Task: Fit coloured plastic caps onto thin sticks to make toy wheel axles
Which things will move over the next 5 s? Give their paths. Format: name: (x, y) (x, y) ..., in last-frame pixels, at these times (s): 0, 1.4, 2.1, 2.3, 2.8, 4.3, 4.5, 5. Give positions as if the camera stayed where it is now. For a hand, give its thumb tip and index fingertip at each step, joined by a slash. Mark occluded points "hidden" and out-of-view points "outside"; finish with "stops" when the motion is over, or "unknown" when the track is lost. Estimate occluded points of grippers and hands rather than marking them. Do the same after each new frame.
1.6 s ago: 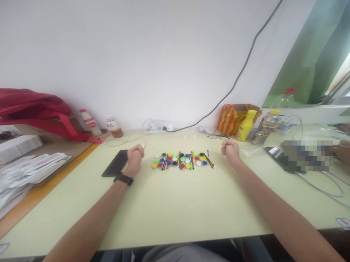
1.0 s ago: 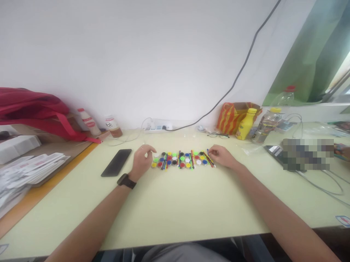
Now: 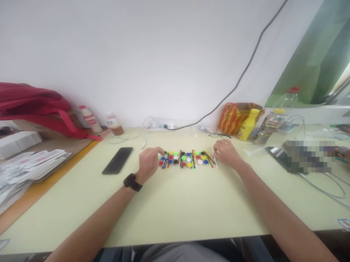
blue plastic stick: (214, 153) (206, 157) (194, 172) (192, 171) (187, 176) (189, 174) (190, 176) (190, 177)
left hand: (155, 154)/(164, 156) (168, 162)/(180, 166) (192, 180)/(193, 173) (191, 179)/(192, 171) (192, 180)/(195, 171) (188, 175)/(186, 171) stops
right hand: (217, 152)/(216, 154) (208, 162)/(206, 163) (195, 175)/(194, 176) (195, 174)/(187, 174) (193, 180)/(185, 171) (200, 169)/(197, 180) (198, 170)/(204, 180) (195, 174)/(197, 173)

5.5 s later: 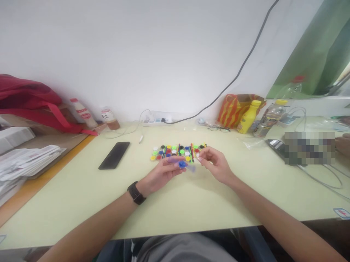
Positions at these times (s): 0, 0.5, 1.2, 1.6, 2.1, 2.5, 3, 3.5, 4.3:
blue plastic stick: (184, 164) (180, 165) (189, 170) (193, 174) (206, 168) (226, 151) (225, 147) hidden hidden
blue plastic cap: (182, 164) (181, 162) (187, 168) (190, 171) (202, 164) hidden hidden hidden hidden
left hand: (180, 164)/(184, 159) (178, 165)/(179, 160) (186, 171)/(184, 167) (188, 178)/(187, 169) (187, 173)/(187, 167) (187, 170)/(187, 165) (187, 171)/(188, 167) (188, 171)/(187, 170) (188, 171)/(188, 170)
right hand: (199, 158)/(200, 158) (196, 159)/(198, 160) (193, 166)/(195, 171) (190, 171)/(197, 178) (202, 164)/(210, 167) (226, 150)/(230, 155) (226, 150)/(229, 155) (215, 154)/(215, 156) (211, 158)/(210, 159)

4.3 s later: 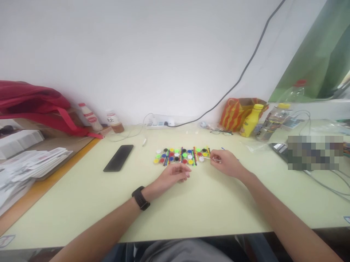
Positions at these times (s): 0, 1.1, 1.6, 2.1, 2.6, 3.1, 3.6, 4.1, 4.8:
white plastic stick: (214, 159) (195, 178) (187, 175) (186, 173) (191, 174) (192, 174) (190, 168) (190, 172) (192, 171)
white plastic cap: (201, 159) (188, 182) (188, 175) (189, 173) (189, 175) (191, 172) (189, 167) (188, 168) (191, 171)
left hand: (191, 174)/(191, 173) (195, 187)/(193, 184) (196, 183)/(195, 177) (193, 176)/(197, 171) (193, 178)/(195, 175) (192, 174)/(193, 167) (189, 169)/(188, 166) (187, 167)/(189, 165) (190, 170)/(191, 167)
right hand: (214, 162)/(213, 162) (200, 176)/(198, 180) (195, 177)/(193, 172) (193, 173)/(196, 171) (196, 171)/(195, 169) (198, 164)/(196, 162) (199, 164)/(207, 183) (197, 166)/(204, 173) (193, 176)/(193, 169)

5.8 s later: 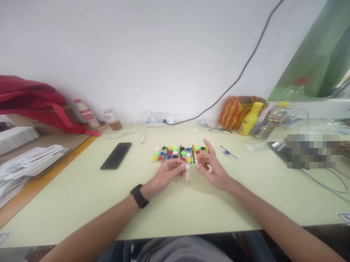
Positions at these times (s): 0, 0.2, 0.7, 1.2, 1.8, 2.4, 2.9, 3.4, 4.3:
white plastic stick: (188, 170) (188, 168) (190, 169) (188, 171) (185, 164) (187, 168) (190, 166) (188, 170) (217, 141)
white plastic cap: (187, 167) (187, 168) (189, 167) (187, 166) (185, 163) (187, 166) (191, 166) (189, 169) (218, 146)
left hand: (187, 166)/(187, 169) (187, 166)/(187, 169) (188, 168)/(189, 169) (187, 166)/(188, 169) (184, 163)/(186, 165) (184, 166)/(186, 166) (188, 172)/(189, 167) (191, 174)/(186, 171) (194, 179)/(193, 173)
right hand: (198, 163)/(195, 156) (205, 155)/(209, 177) (191, 172)/(194, 166) (196, 167)/(198, 171) (202, 158)/(209, 168) (200, 163)/(202, 166) (192, 171)/(189, 166) (192, 172)/(188, 169) (218, 148)/(220, 153)

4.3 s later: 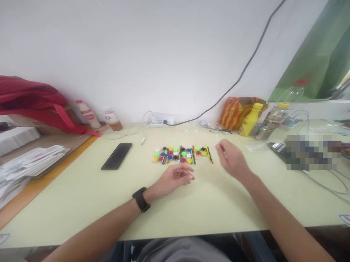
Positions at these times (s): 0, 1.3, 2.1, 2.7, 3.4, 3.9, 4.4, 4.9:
white plastic stick: (217, 142) hidden hidden hidden hidden hidden hidden (227, 157)
white plastic cap: (218, 147) hidden hidden hidden hidden hidden hidden (226, 158)
yellow plastic stick: (208, 154) (208, 154) (209, 153) (211, 153) (214, 150) (218, 158) (209, 166) (186, 172)
yellow plastic cap: (204, 153) (204, 153) (204, 153) (204, 153) (204, 153) (205, 157) (192, 180) (187, 172)
left hand: (194, 180)/(194, 173) (196, 185)/(195, 184) stops
right hand: (219, 148)/(220, 153) (211, 156)/(212, 156) (213, 154)/(214, 158) (216, 152)/(216, 154) (220, 150)/(220, 152) (220, 153)/(221, 156) (212, 171)/(212, 172) (198, 169)/(197, 169)

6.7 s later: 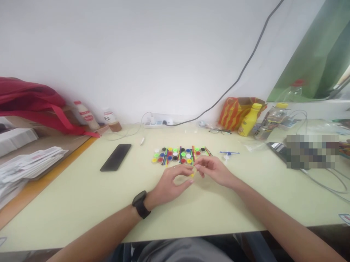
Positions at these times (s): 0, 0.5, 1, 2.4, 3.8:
yellow plastic cap: (192, 175) (189, 167) stops
left hand: (192, 180)/(194, 175) (189, 170)/(187, 166) stops
right hand: (196, 167)/(194, 168) (201, 165)/(197, 150) (198, 166)/(204, 173) (197, 168)/(202, 172) (198, 167)/(208, 174)

